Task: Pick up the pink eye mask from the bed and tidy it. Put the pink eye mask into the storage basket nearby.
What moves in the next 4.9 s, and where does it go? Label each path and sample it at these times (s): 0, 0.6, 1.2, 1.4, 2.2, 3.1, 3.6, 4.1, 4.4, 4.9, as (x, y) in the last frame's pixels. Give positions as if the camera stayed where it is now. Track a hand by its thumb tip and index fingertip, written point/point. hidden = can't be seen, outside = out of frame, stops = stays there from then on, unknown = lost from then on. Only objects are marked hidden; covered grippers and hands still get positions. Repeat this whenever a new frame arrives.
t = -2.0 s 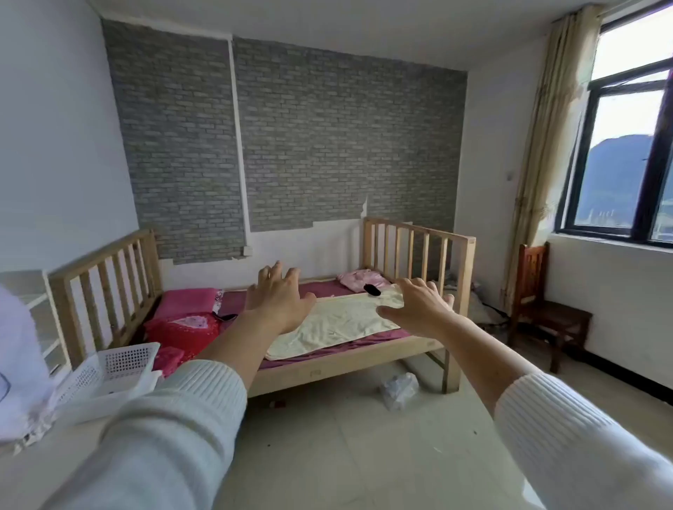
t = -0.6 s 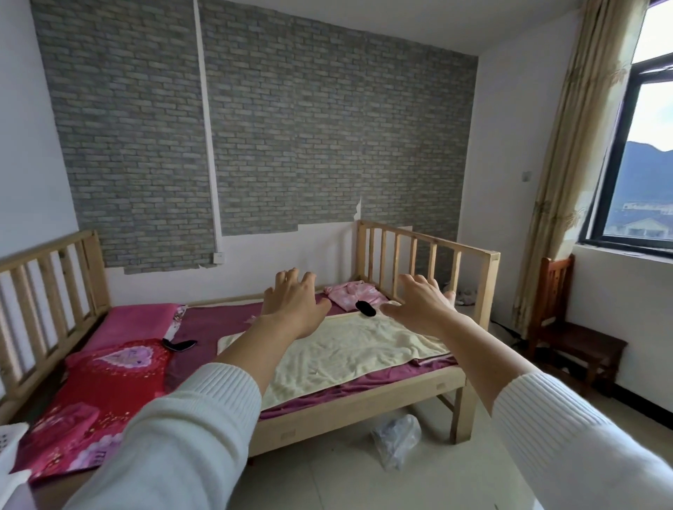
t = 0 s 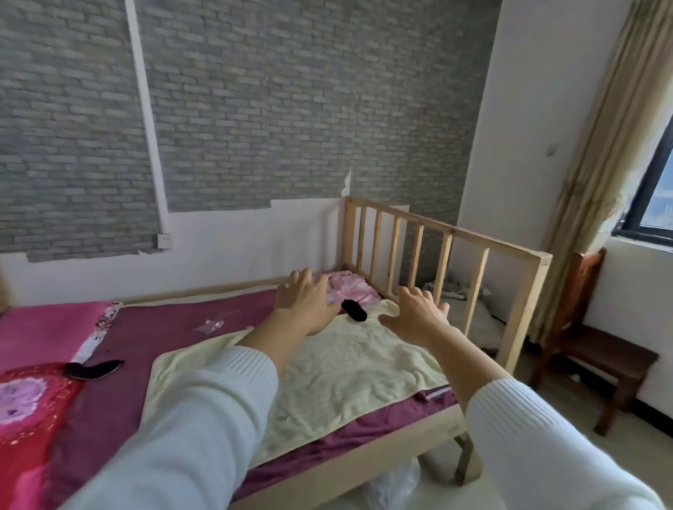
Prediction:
pink eye mask with black lining: (354, 310) (354, 310) (354, 310) (354, 310) (358, 305) (341, 283) (321, 292) (291, 321) (247, 353) (121, 453)
left hand: (338, 301)/(324, 282) (353, 276)/(343, 271) (354, 298)/(348, 297) (353, 313)/(350, 313) (353, 315)/(354, 311) (337, 293)/(331, 290) (320, 295)/(318, 297) (284, 335)/(285, 332) (222, 375)/(217, 368) (78, 484)/(88, 476)
right hand: (375, 311)/(395, 292) (376, 279)/(386, 266) (374, 302)/(378, 299) (369, 315)/(370, 308) (360, 304)/(358, 309) (368, 268)/(366, 267) (352, 286)/(342, 290) (297, 320)/(289, 314) (248, 355)/(258, 350) (108, 457)/(128, 444)

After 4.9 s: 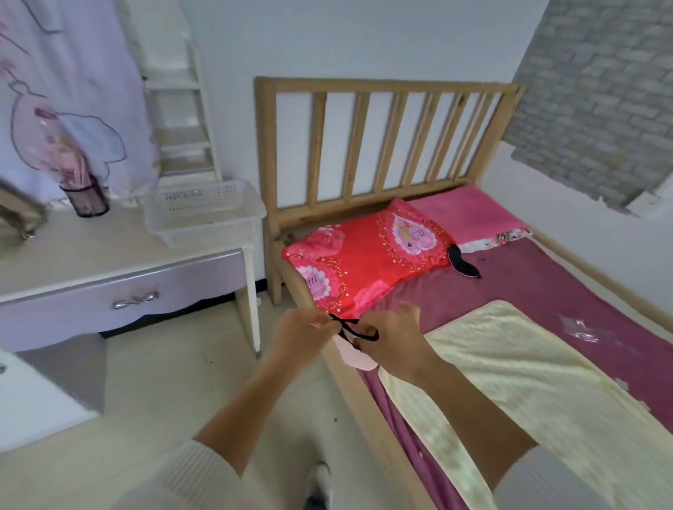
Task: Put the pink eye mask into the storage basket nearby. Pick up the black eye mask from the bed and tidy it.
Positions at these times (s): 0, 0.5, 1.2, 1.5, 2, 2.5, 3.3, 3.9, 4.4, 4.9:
pink eye mask with black lining: (353, 343) (286, 237) (189, 201) (188, 226) stops
black and lavender eye mask: (462, 263) (462, 263) (462, 263) (462, 263) (462, 263) (462, 263) (462, 263) (463, 246) (450, 213) (436, 202)
left hand: (336, 324)/(340, 327) (265, 236)/(267, 242) (177, 202)/(172, 200) (165, 221)/(155, 210) (236, 190)/(238, 184) (383, 227)/(387, 225) (431, 263)/(438, 256) (443, 238)/(442, 238) (454, 204)/(455, 221) (451, 180)/(455, 192)
right hand: (358, 332)/(368, 342) (297, 238)/(302, 237) (201, 197)/(200, 195) (198, 221)/(196, 221) (262, 191)/(261, 191) (415, 236)/(416, 237) (464, 272)/(462, 271) (479, 258)/(477, 248) (473, 214)/(466, 203) (466, 202)/(473, 185)

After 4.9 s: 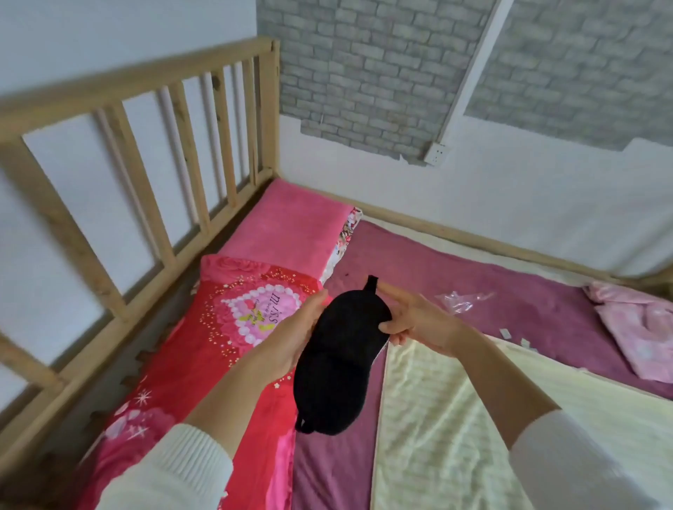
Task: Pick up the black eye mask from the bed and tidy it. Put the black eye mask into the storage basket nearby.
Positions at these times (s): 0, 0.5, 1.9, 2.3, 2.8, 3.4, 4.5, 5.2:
black and lavender eye mask: (340, 358) (352, 456) outside outside outside outside outside outside
left hand: (338, 300)/(354, 315) (340, 424)/(354, 425) outside outside outside outside outside outside
right hand: (383, 329)/(366, 282) (410, 437)/(408, 371) outside outside (347, 450)/(336, 404) outside/(274, 507) outside outside

